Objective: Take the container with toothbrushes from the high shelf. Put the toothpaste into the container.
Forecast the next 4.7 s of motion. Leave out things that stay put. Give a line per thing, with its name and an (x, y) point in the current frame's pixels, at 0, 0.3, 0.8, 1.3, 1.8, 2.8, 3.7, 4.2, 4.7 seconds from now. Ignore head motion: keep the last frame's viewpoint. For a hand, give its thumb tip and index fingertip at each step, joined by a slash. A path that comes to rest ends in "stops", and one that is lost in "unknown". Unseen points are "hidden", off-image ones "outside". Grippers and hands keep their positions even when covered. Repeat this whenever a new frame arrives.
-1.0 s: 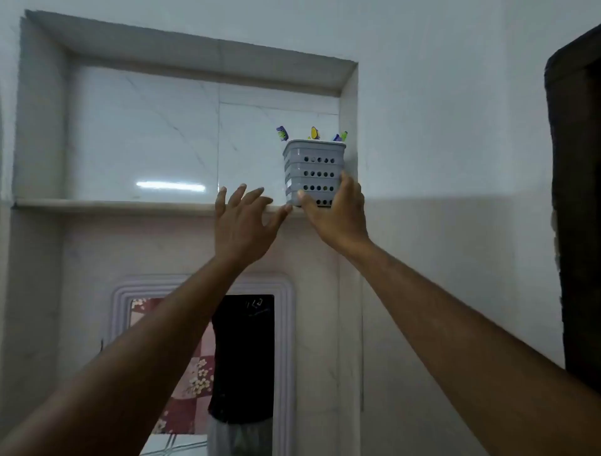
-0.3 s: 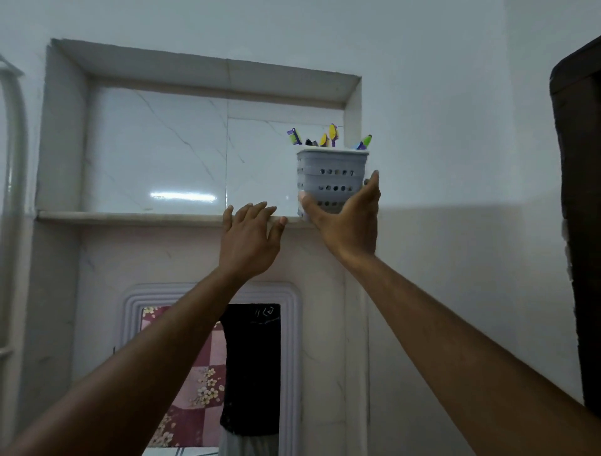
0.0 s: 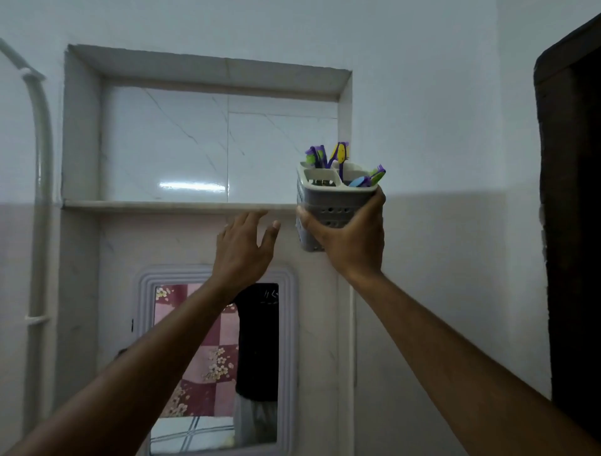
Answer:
gray perforated toothbrush holder: (335, 207) (343, 302) outside outside outside outside outside outside outside
left hand: (276, 223)/(266, 210) (287, 306)/(276, 288) outside outside outside outside outside outside outside
right hand: (298, 208)/(365, 184) (309, 307)/(369, 274) outside outside outside outside outside outside outside

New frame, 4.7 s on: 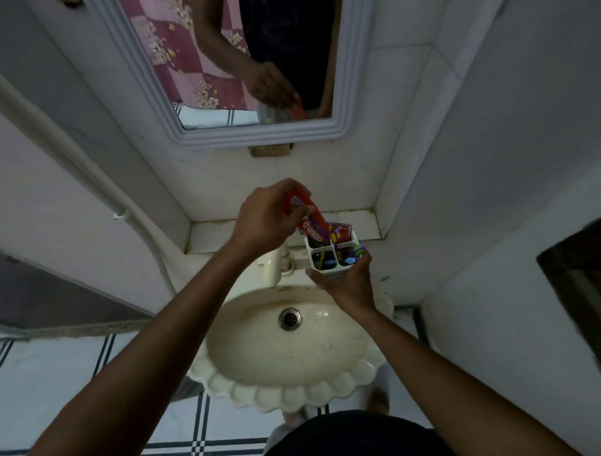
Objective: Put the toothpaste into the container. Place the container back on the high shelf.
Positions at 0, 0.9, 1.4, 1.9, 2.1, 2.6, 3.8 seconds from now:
gray perforated toothbrush holder: (334, 257) (341, 256) (338, 238) (386, 122) (459, 1) hidden hidden
red toothpaste tube with white cap: (341, 233) (346, 236) (348, 210) (432, 29) outside hidden hidden
orange-red toothpaste tube: (309, 219) (329, 253) (328, 214) (370, 37) outside hidden hidden
left hand: (310, 207)/(306, 196) (323, 237)/(316, 233) (288, 211)/(277, 192) (279, 78)/(256, 43) outside unknown
right hand: (307, 272)/(351, 247) (311, 278)/(360, 243) (313, 245)/(358, 221) (348, 97)/(425, 66) outside unknown

